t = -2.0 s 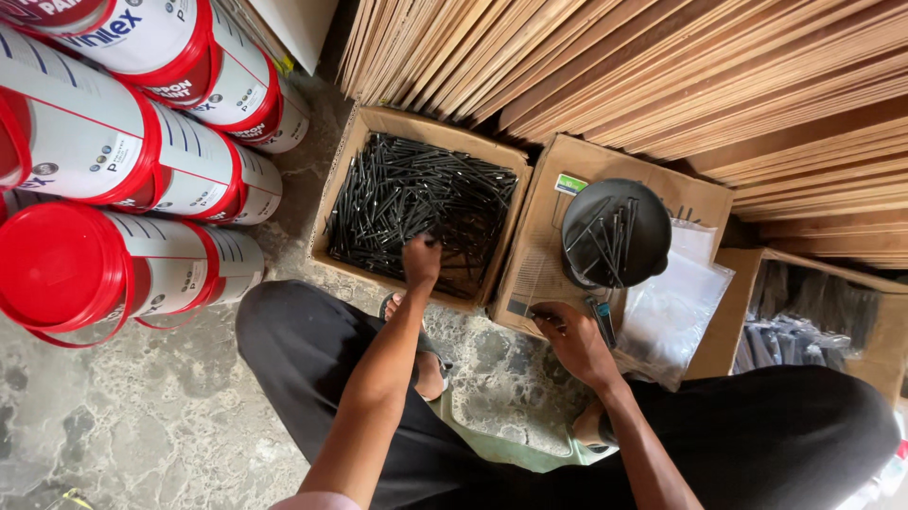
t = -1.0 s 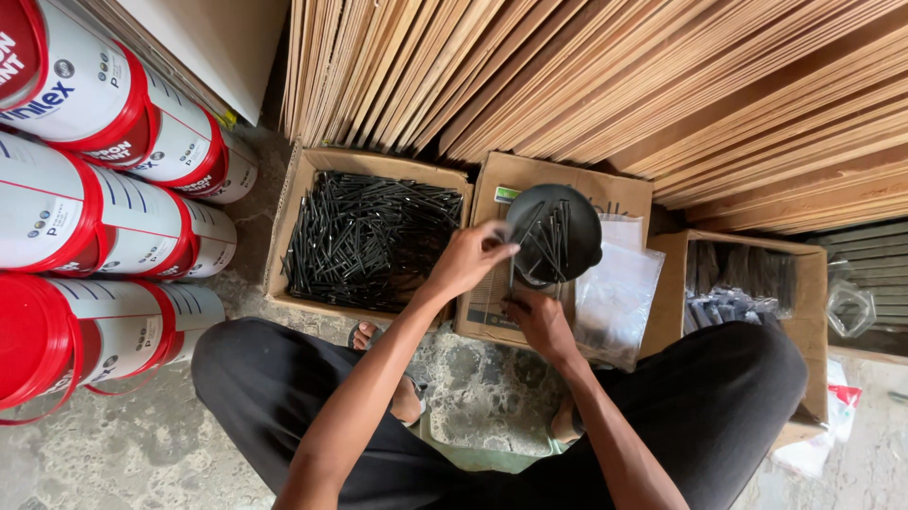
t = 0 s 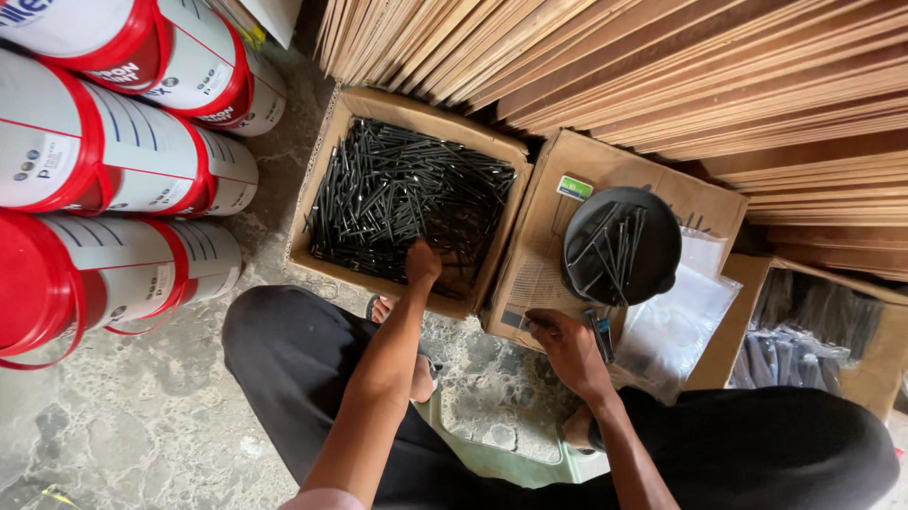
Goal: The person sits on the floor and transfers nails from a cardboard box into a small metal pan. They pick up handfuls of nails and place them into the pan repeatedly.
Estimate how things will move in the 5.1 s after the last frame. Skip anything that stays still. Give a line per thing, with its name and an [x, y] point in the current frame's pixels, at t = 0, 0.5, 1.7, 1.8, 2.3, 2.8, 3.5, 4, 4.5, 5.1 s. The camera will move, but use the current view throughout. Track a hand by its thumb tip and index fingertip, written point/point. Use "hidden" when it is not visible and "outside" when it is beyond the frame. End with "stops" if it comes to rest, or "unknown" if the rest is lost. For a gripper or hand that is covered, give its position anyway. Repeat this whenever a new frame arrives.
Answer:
long dark nail: hidden hidden [555, 331] [564, 327] [585, 297] hidden hidden hidden hidden hidden
long dark nail: hidden hidden hidden hidden hidden hidden hidden [430, 234] [588, 297] [623, 262]
left hand: [432, 249]/[426, 246] [429, 242]/[426, 244] [563, 311]/[565, 300] [570, 307]/[570, 280] [552, 303]/[557, 291] [466, 293]/[463, 290] [420, 240]/[416, 246] [437, 233]/[441, 239] [577, 319]/[571, 323] [477, 271]/[474, 268]
right hand: [532, 320]/[529, 309] [529, 317]/[528, 305] [543, 351]/[540, 351] [552, 353]/[549, 354] [579, 322]/[581, 303] [551, 337]/[549, 323] [520, 320]/[520, 313] [524, 330]/[519, 318] [592, 313]/[587, 303] [611, 311]/[614, 299]

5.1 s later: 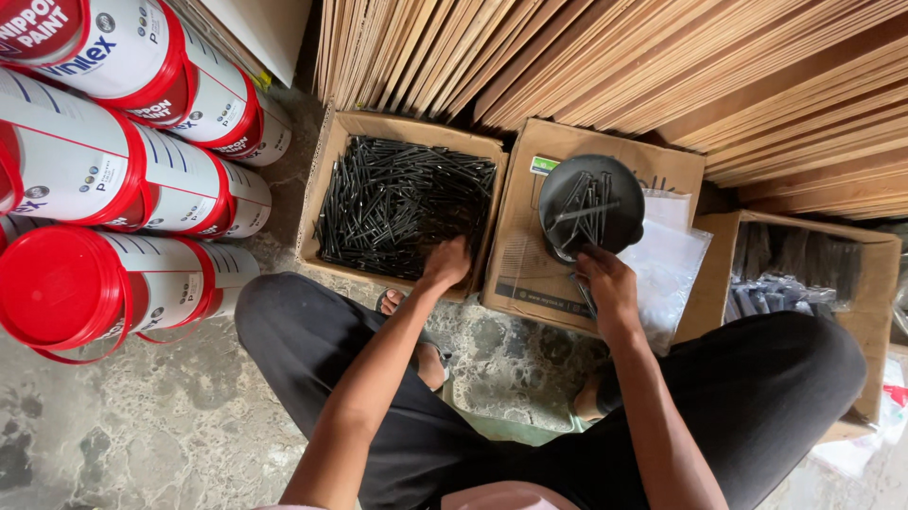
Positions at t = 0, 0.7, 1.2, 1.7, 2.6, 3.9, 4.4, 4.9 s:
long dark nail: hidden hidden [427, 218] [406, 205] [612, 249] hidden hidden hidden
left hand: [467, 251]/[465, 250] [447, 243]/[444, 223] [435, 232]/[431, 222] [408, 196]/[405, 202] [553, 282]/[564, 262] [448, 254]/[450, 246] [446, 247]/[447, 248] [504, 239]/[510, 227]
right hand: [581, 256]/[585, 248] [521, 275]/[523, 271] [523, 270]/[521, 265] [530, 280]/[532, 273] [589, 256]/[590, 253] [510, 281]/[506, 274] [511, 284]/[508, 276] [529, 269]/[523, 267]

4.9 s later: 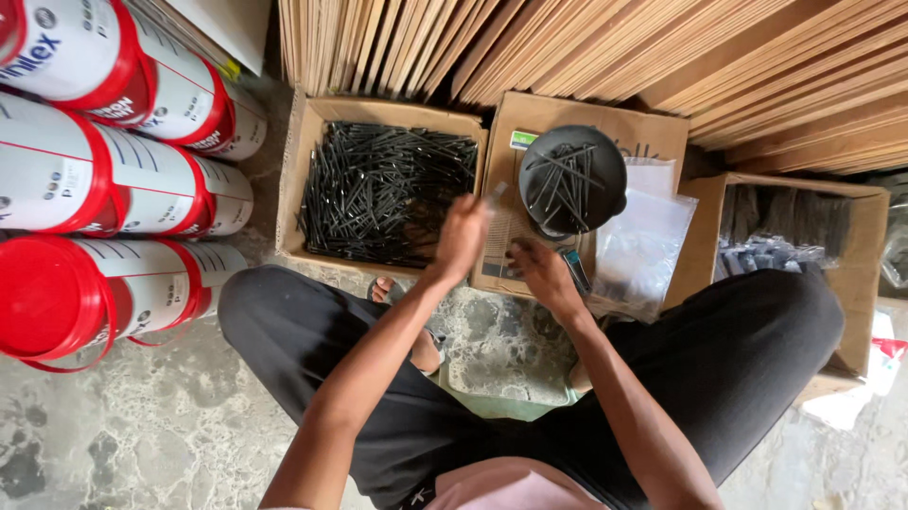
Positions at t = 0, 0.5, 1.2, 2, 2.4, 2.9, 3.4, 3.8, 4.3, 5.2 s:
long dark nail: [492, 197] [567, 235] hidden hidden hidden hidden hidden hidden hidden hidden
long dark nail: hidden hidden hidden [421, 205] [529, 224] [562, 211] hidden hidden hidden hidden
long dark nail: hidden hidden hidden hidden hidden hidden hidden hidden [414, 216] [578, 213]
left hand: [489, 218]/[493, 205] [490, 229]/[490, 222] [427, 240]/[421, 235] [421, 195]/[424, 198] [538, 200]/[541, 198] [431, 250]/[429, 248] [423, 257]/[418, 246] [439, 242]/[434, 228] [426, 226]/[423, 222] [491, 222]/[489, 206]
right hand: [513, 247]/[508, 246] [582, 222]/[575, 225] [515, 252]/[513, 244] [505, 261]/[505, 255] [515, 254]/[525, 238] [564, 238]/[568, 228] [519, 245]/[519, 238] [513, 245]/[511, 240] [511, 249]/[508, 242] [572, 223]/[575, 221]

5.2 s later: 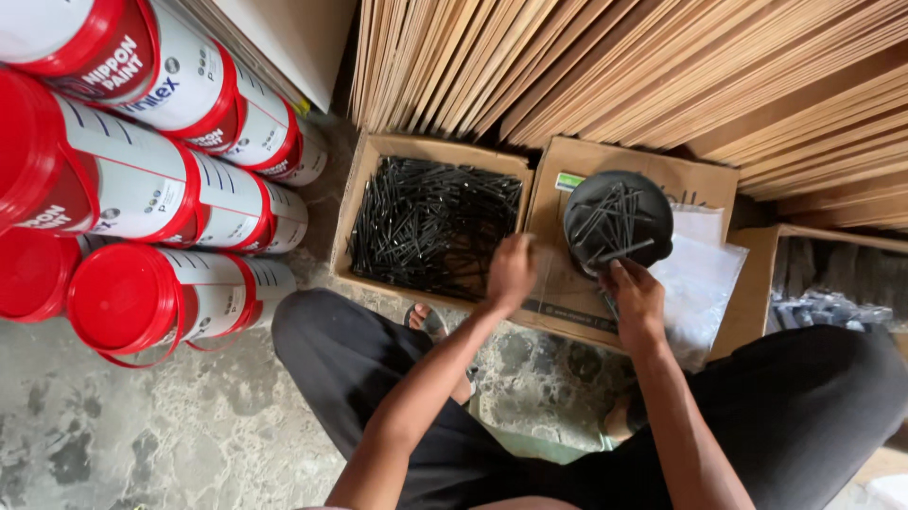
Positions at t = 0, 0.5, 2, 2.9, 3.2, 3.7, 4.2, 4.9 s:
small bunch of dark nails: hidden hidden hidden [525, 241] [559, 275] [563, 260] [581, 260] hidden
left hand: [533, 254]/[532, 239] [475, 292]/[473, 293] [489, 205]/[495, 195] [529, 253]/[525, 247] [564, 281]/[559, 272] [564, 283]/[562, 271] [576, 279]/[571, 267] [456, 287]/[456, 286]
right hand: [616, 260]/[618, 258] [582, 271]/[583, 264] [558, 289]/[552, 285] [551, 297]/[553, 285] [562, 301]/[561, 288] [590, 278]/[593, 266] [563, 296]/[562, 285] [536, 325]/[526, 303]

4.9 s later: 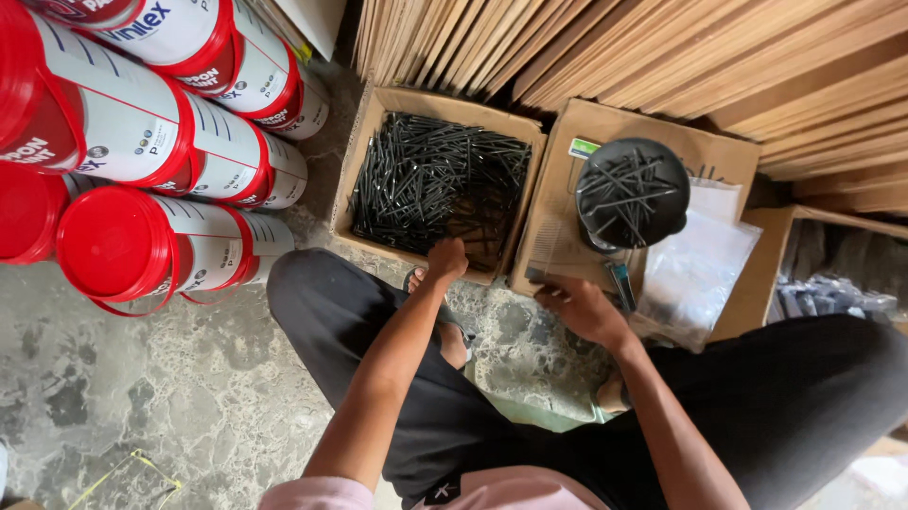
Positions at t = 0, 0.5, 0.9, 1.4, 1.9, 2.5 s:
long dark nail: hidden hidden hidden [468, 175] [611, 235] [616, 196]
left hand: [459, 254]/[459, 253] [445, 224]/[443, 212] [441, 215]/[443, 219] [464, 199]/[464, 197] [588, 251]/[593, 241] [472, 250]/[475, 239]
right hand: [542, 294]/[533, 271] [522, 295]/[516, 281] [520, 285]/[516, 275] [575, 250]/[580, 237] [605, 233]/[599, 237] [594, 250]/[594, 241]

